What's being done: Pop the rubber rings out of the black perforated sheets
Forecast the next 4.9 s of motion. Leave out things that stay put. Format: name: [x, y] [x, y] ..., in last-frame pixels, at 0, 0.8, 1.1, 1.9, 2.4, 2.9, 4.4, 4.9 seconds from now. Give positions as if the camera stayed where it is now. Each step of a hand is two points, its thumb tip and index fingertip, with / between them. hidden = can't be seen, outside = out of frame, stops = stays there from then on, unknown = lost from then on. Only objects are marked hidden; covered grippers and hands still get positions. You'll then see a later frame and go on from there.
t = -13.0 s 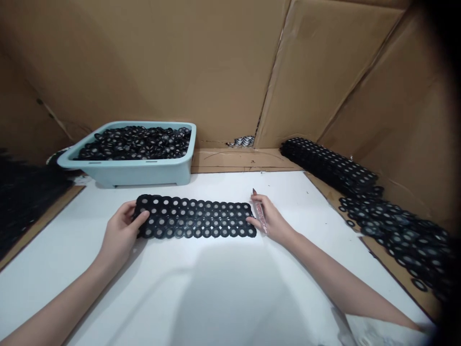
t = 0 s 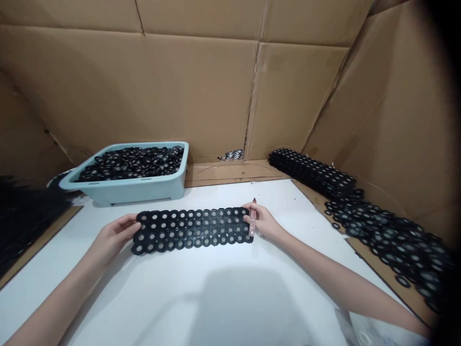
black perforated rubber sheet: [194, 229] [196, 223] [200, 223] [205, 224] stops
pink craft knife: [253, 219] [257, 213] [261, 213] stops
right hand: [244, 217]/[242, 211] [248, 207]/[248, 207] [249, 205]/[250, 206] stops

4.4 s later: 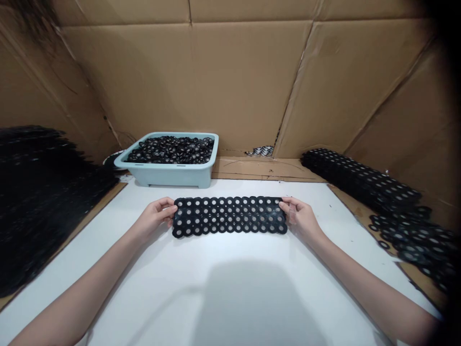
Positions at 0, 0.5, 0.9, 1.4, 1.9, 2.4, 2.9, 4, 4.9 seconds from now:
pink craft knife: [292, 213] [292, 214] [290, 214] [264, 210] [220, 224] [211, 229] [221, 218] [216, 212] [221, 207]
left hand: [178, 208]/[175, 210] [180, 207]/[177, 209] [182, 210]/[179, 210] [183, 210]/[183, 209] [184, 210]/[183, 210] [193, 226]/[187, 216] [191, 218]/[192, 219] [186, 217]/[185, 222] [183, 212]/[184, 215]
right hand: [280, 202]/[279, 202] [279, 202]/[279, 202] [276, 205]/[277, 205] [247, 201]/[238, 212] [211, 222]/[207, 224] [206, 227]/[206, 223] [211, 214]/[216, 214] [206, 210]/[210, 208] [209, 201]/[205, 206]

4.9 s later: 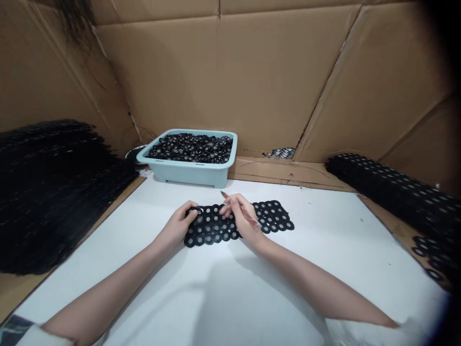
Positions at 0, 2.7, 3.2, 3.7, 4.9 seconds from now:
black perforated rubber sheet: [241, 221] hidden hidden [276, 245] [228, 229]
pink craft knife: [241, 210] hidden hidden [291, 212] [280, 245]
left hand: [201, 212]/[201, 214] outside outside outside/[443, 211] [196, 197]/[195, 191]

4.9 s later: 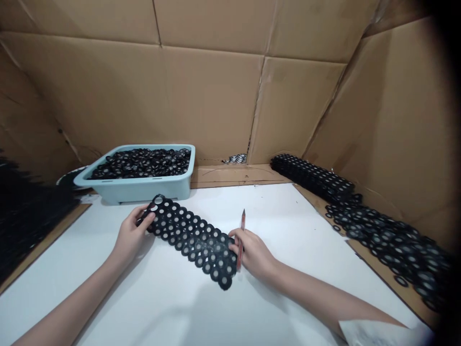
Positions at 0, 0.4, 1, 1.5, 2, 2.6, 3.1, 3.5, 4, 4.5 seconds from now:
black perforated rubber sheet: [193, 238] [208, 222] [209, 218] [205, 218] [207, 221] [207, 223] [204, 227] [202, 229] [194, 229] [191, 231]
pink craft knife: [241, 240] [261, 207] [270, 204] [269, 207] [269, 207] [268, 209] [261, 210] [257, 214] [263, 207] [271, 213]
left hand: [155, 214]/[155, 208] [170, 224]/[166, 220] [164, 219]/[164, 223] [159, 220]/[159, 224] [161, 220]/[159, 220] [159, 222]/[157, 223] [155, 225]/[151, 230] [153, 222]/[151, 224] [236, 223]/[234, 202] [240, 217]/[235, 219]
right hand: [234, 245]/[229, 240] [251, 207]/[251, 207] [259, 200]/[258, 199] [258, 201]/[257, 201] [258, 202]/[257, 202] [257, 204]/[256, 203] [252, 208]/[251, 206] [254, 203]/[247, 206] [261, 199]/[247, 201] [259, 204]/[259, 207]

